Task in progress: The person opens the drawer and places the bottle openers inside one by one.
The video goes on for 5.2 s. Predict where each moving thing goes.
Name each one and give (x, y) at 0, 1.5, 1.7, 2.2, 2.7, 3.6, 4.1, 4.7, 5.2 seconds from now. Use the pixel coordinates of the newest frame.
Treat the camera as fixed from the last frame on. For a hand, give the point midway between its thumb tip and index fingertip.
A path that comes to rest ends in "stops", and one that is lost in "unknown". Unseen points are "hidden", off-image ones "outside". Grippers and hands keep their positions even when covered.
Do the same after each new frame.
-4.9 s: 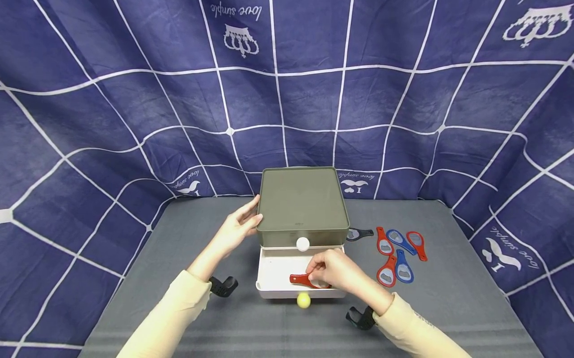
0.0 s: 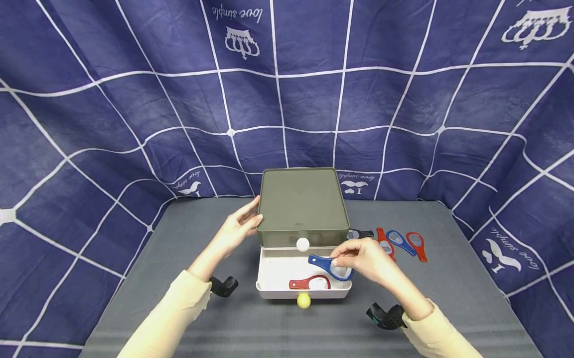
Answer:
blue bottle opener: (330, 266) (308, 283) stops
red bottle opener: (387, 271) (387, 271) (387, 271) (387, 271) (387, 271) (386, 271) (384, 272) (381, 271) (375, 268)
right hand: (330, 265) (307, 275) (312, 269) (346, 255) (381, 257) (390, 274) (392, 277) (384, 274) (377, 272)

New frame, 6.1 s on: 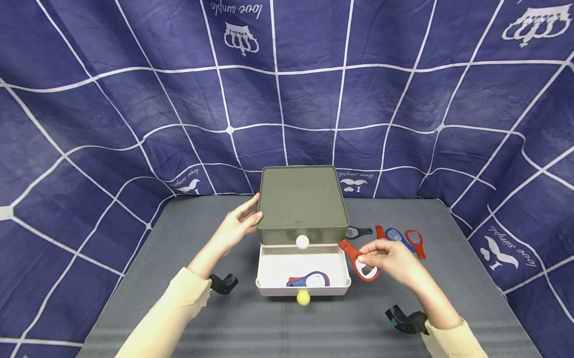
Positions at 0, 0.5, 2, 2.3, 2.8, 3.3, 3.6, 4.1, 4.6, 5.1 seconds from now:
red bottle opener: (359, 261) (322, 265) (302, 270) stops
white drawer with yellow knob: (303, 271) (303, 271) (303, 271) (303, 271) (303, 271) (303, 271) (303, 271) (303, 271) (303, 261) (303, 254)
right hand: (358, 261) (322, 265) (301, 270) (300, 281) (295, 331) (294, 319) (296, 308) (297, 303) (298, 285) (296, 269)

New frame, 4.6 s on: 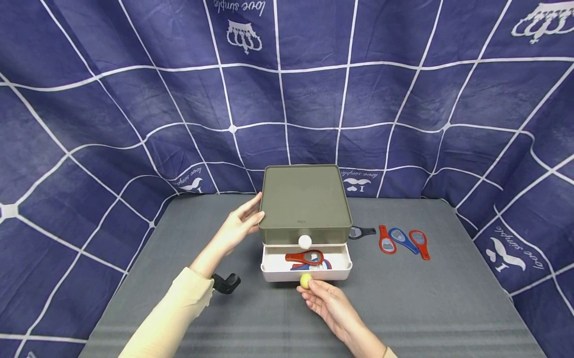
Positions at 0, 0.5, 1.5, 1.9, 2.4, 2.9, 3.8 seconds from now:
white drawer with yellow knob: (306, 262) (305, 254) stops
right hand: (301, 285) (298, 269) (300, 261) (298, 273) (302, 281) (300, 274) (300, 293)

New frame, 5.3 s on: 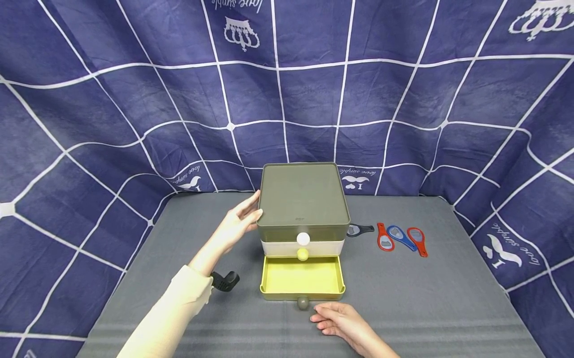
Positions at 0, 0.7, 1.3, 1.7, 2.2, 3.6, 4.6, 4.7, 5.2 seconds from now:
red bottle opener: (384, 237) (384, 237) (384, 237) (383, 237) (383, 236) (345, 270) (304, 281) stops
right hand: (312, 315) (367, 274) (391, 239) (389, 241) (386, 244) (345, 268) (301, 280) stops

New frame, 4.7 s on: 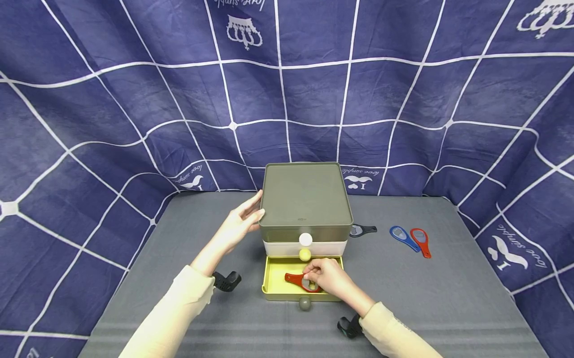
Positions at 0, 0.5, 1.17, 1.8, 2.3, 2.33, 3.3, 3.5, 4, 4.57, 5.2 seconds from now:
red bottle opener: (421, 242) (421, 242) (421, 242) (421, 242) (421, 242) (421, 242) (426, 243) (425, 243) (417, 243) (372, 260) (321, 279)
right hand: (302, 281) (303, 281) (323, 275) (390, 237) (424, 243) (424, 243) (433, 250) (432, 252) (421, 254) (376, 270) (324, 286)

